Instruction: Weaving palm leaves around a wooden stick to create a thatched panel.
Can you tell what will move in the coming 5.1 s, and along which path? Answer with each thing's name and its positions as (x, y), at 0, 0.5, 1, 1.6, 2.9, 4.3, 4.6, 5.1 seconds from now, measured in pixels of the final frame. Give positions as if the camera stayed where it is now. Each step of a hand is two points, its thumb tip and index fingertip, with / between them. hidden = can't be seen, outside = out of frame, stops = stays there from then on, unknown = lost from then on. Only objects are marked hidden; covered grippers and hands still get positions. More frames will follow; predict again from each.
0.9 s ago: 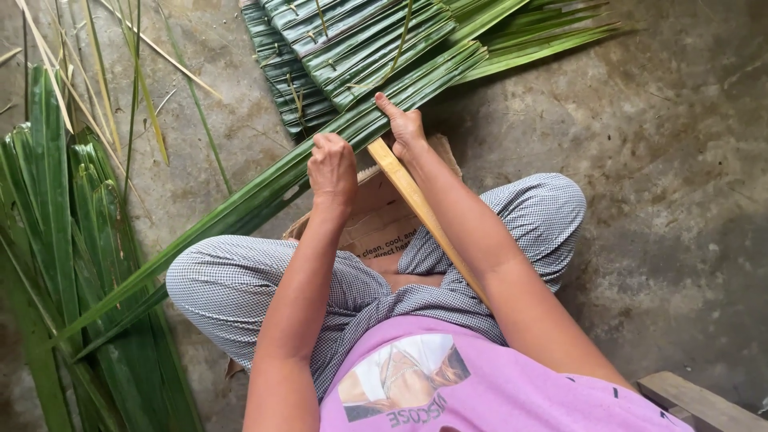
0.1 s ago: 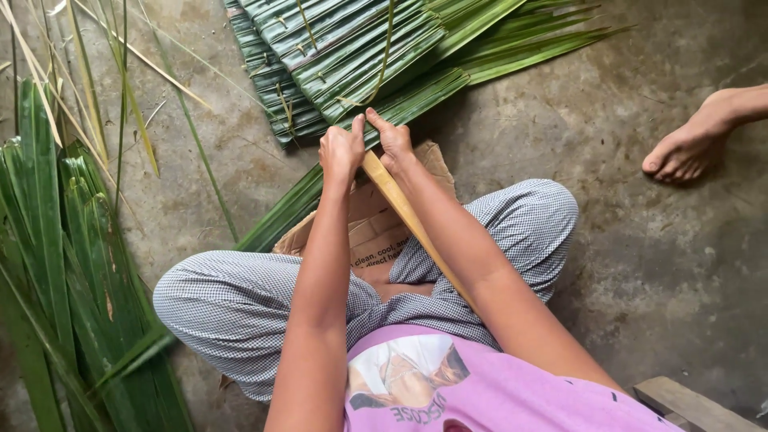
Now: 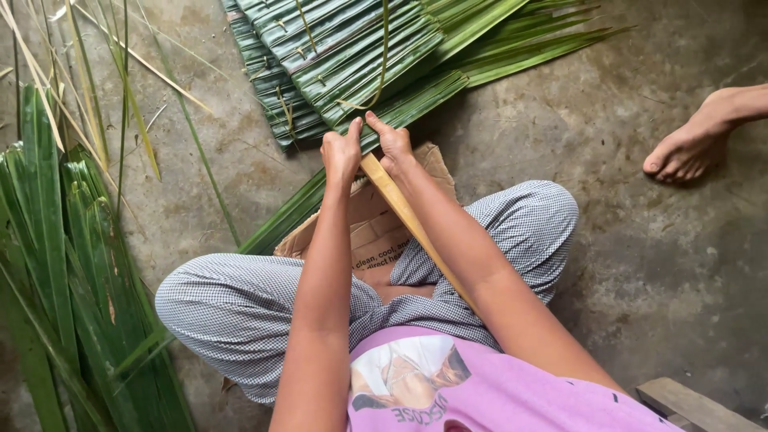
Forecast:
long green palm leaves: (374, 132) (417, 111) (431, 104) (427, 110) (422, 125) (415, 114) (412, 101) (415, 96)
left hand: (362, 120)/(350, 142) (360, 124)/(357, 130) (365, 132)/(362, 134) (365, 131)/(365, 131) (349, 140)/(359, 153) (334, 125)/(352, 126) (326, 134)/(353, 129) (331, 125)/(355, 130)
right hand: (369, 115)/(377, 125) (386, 131)/(384, 173) (409, 115)/(410, 121) (460, 69)/(456, 83) (443, 98)/(450, 105) (444, 86)/(451, 96) (442, 73)/(440, 86) (440, 67)/(437, 71)

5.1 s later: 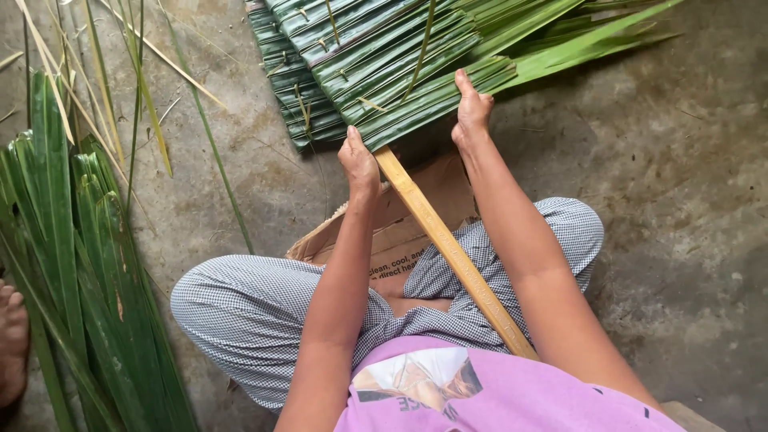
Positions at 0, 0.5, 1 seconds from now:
left hand: (348, 129)/(372, 134) (347, 120)/(366, 132) (359, 113)/(370, 133)

